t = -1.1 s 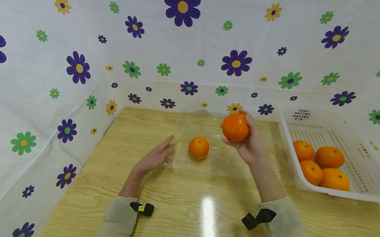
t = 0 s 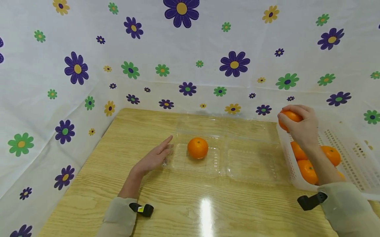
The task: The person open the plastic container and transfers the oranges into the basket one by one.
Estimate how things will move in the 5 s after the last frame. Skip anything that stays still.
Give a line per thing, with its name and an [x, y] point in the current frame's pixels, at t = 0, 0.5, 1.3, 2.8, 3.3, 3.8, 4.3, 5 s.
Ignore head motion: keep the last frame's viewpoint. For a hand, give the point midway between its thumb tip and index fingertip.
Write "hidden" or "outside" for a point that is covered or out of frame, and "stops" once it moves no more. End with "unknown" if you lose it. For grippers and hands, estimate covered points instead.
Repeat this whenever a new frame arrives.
orange: [290, 120] [301, 120] [302, 116] hidden hidden [287, 130] [293, 133] [293, 133]
right hand: [269, 112] [278, 122] [281, 121] unknown

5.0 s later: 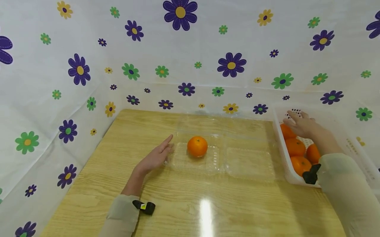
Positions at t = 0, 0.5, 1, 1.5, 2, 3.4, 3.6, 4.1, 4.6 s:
right hand: [274, 116] [279, 114] [278, 123] [266, 125] [250, 130] [218, 139] [216, 139] [211, 138] [206, 137]

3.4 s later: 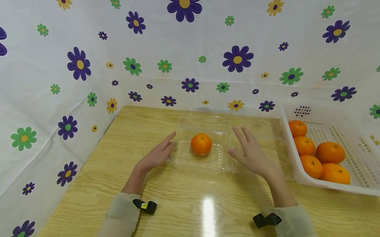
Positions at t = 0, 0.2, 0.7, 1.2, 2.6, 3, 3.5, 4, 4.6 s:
right hand: [222, 137] [220, 137] [216, 136] [210, 135] [193, 143] [186, 145] [185, 147] [188, 152] [187, 152]

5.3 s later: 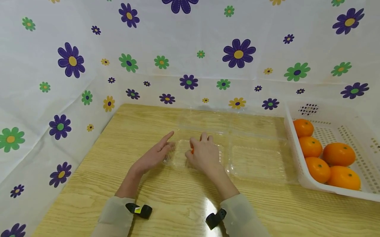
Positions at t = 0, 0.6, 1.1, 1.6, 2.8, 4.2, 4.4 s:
orange: [194, 150] [195, 151] [194, 152] [193, 149] [214, 138] [253, 129] [266, 127]
right hand: [186, 148] [188, 150] [187, 149] [182, 146] [200, 130] [247, 113] [262, 110]

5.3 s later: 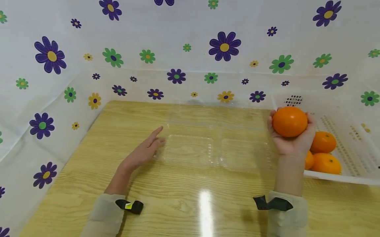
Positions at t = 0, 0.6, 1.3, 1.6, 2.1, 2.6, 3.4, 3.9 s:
orange: [290, 122] [315, 130] [332, 130] [337, 120] [328, 116] [312, 121] [307, 120] [305, 127]
right hand: [286, 110] [314, 119] [328, 122] [332, 112] [323, 106] [295, 111] [286, 120] [288, 122]

